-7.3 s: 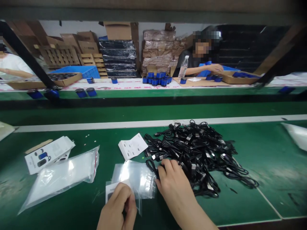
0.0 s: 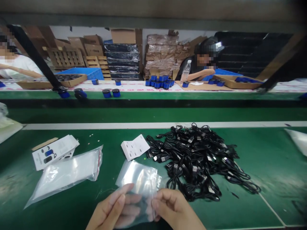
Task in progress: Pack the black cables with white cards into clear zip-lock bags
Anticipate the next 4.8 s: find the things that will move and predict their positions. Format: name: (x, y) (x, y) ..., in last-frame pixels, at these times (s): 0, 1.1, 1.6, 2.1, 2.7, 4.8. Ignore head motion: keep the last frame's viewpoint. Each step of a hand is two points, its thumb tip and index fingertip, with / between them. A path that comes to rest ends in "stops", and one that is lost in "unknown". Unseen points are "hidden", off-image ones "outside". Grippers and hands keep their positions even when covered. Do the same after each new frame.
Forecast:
clear zip-lock bag: (135, 206) (128, 197) (124, 191) (121, 192) (122, 193) (124, 177)
right hand: (150, 199)/(147, 208) (134, 214)/(137, 222) (141, 211)/(134, 196) (143, 190)/(138, 197) (125, 147)/(128, 141) unknown

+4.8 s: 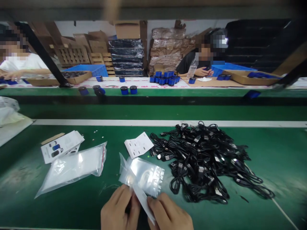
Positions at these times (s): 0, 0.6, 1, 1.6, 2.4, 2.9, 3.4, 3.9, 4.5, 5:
clear zip-lock bag: (128, 174) (129, 189) (136, 178) (133, 177) (131, 172) (123, 172) (130, 175) (131, 175) (129, 178) (130, 180)
white printed card: hidden (134, 192) (134, 177) (132, 176) (131, 171) (122, 171) (129, 173) (130, 173) (128, 175) (128, 178)
coiled black cable: (177, 180) (177, 180) (177, 180) (174, 177) (150, 207) (155, 204) (155, 196) (152, 204) (153, 202) (153, 198)

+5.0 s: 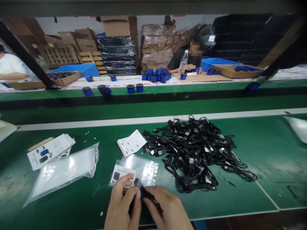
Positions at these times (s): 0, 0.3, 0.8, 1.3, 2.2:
clear zip-lock bag: (123, 178) (126, 179) (132, 184) (139, 202) (133, 210)
white printed card: (122, 177) (124, 177) (128, 181) (134, 202) (136, 216)
coiled black cable: (145, 193) (142, 188) (140, 188) (139, 199) (130, 216)
left hand: (135, 192)/(139, 192) (135, 194)/(140, 196) (137, 199)/(143, 203) (142, 215)/(139, 207) (134, 194)/(133, 203)
right hand: (152, 198)/(142, 191) (151, 195)/(142, 188) (149, 194)/(150, 201) (146, 203)/(151, 207) (142, 190)/(147, 199)

